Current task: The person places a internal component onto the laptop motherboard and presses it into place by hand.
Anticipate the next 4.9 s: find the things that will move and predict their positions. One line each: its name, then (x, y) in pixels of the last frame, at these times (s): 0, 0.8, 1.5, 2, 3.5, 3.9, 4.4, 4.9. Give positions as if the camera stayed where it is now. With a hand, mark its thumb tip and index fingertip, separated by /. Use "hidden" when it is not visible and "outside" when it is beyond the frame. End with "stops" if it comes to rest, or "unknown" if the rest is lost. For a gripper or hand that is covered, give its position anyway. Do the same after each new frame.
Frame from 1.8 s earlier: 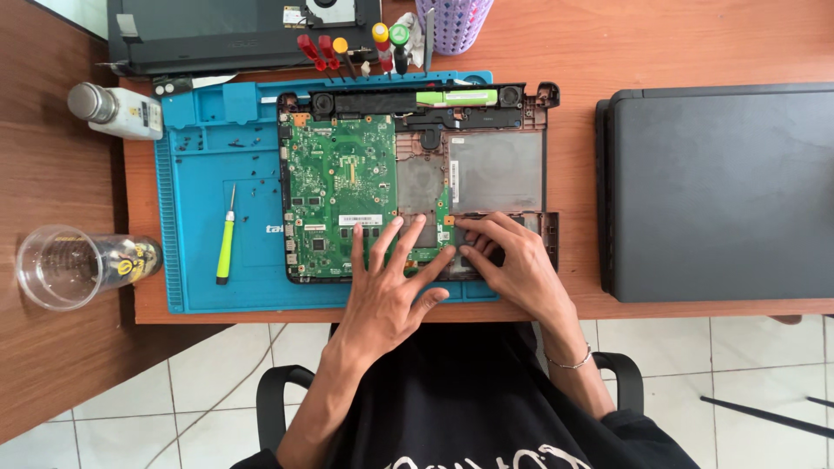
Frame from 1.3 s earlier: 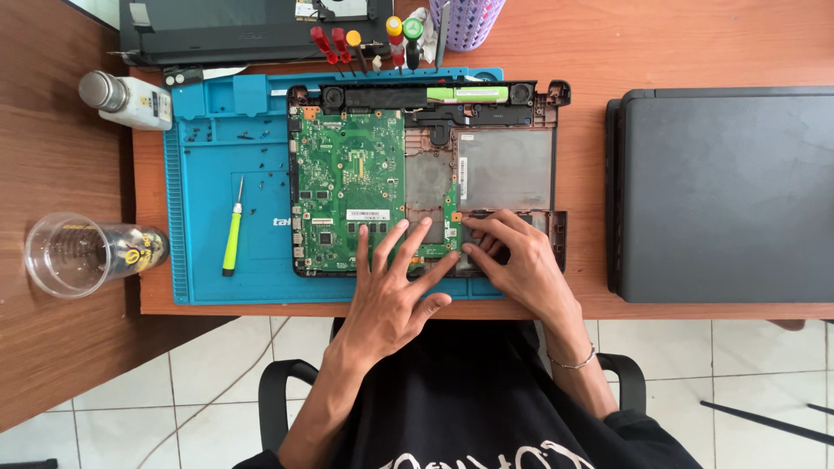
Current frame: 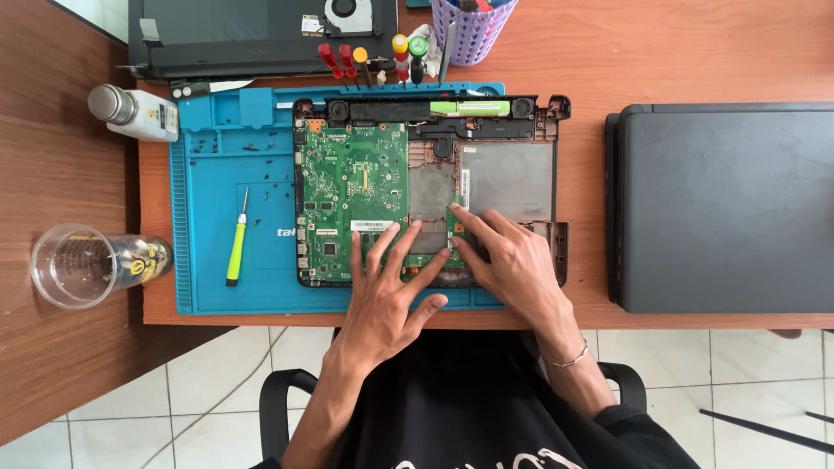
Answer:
left hand: (448, 300)/(447, 256) (400, 273)/(402, 258) (407, 289)/(410, 272) (403, 284)/(407, 261) (411, 297)/(405, 283) (414, 299)/(406, 285) (402, 299)/(398, 285) (405, 295)/(397, 287)
right hand: (456, 240)/(453, 203) (451, 248)/(450, 215) (435, 270)/(430, 250) stops

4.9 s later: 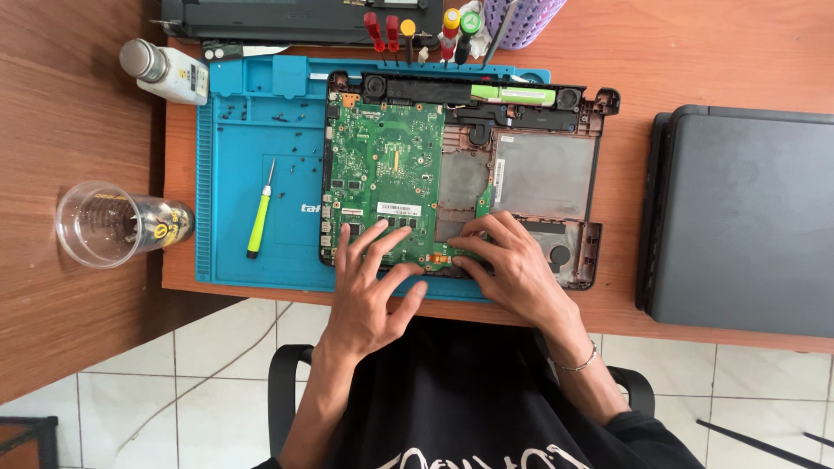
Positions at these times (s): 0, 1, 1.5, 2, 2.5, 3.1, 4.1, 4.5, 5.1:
left hand: (425, 285)/(416, 276) (407, 287)/(423, 261) (401, 284)/(419, 255) (403, 282)/(419, 254) (402, 277)/(420, 253) (404, 275)/(420, 252) unknown
right hand: (458, 261)/(454, 241) (458, 261)/(454, 240) (445, 274)/(437, 256) (448, 273)/(440, 257) (446, 279)/(441, 258) (446, 281)/(438, 260) (449, 281)/(443, 259) (450, 280)/(443, 258) (449, 281)/(442, 265)

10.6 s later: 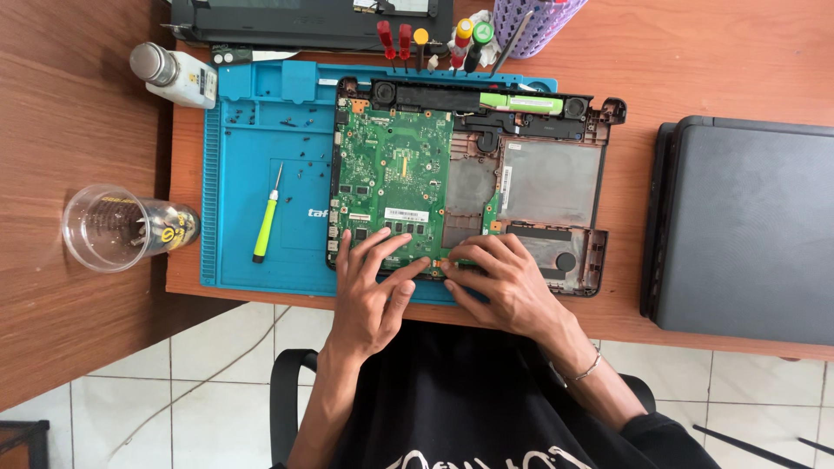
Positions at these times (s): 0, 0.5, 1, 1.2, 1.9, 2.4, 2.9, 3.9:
right hand: (451, 284)/(446, 269) (452, 284)/(446, 270) (453, 284)/(447, 269) (453, 283)/(447, 268) (469, 272)/(459, 250) (467, 270)/(460, 252) (500, 262)/(497, 247) (569, 239)/(600, 194)

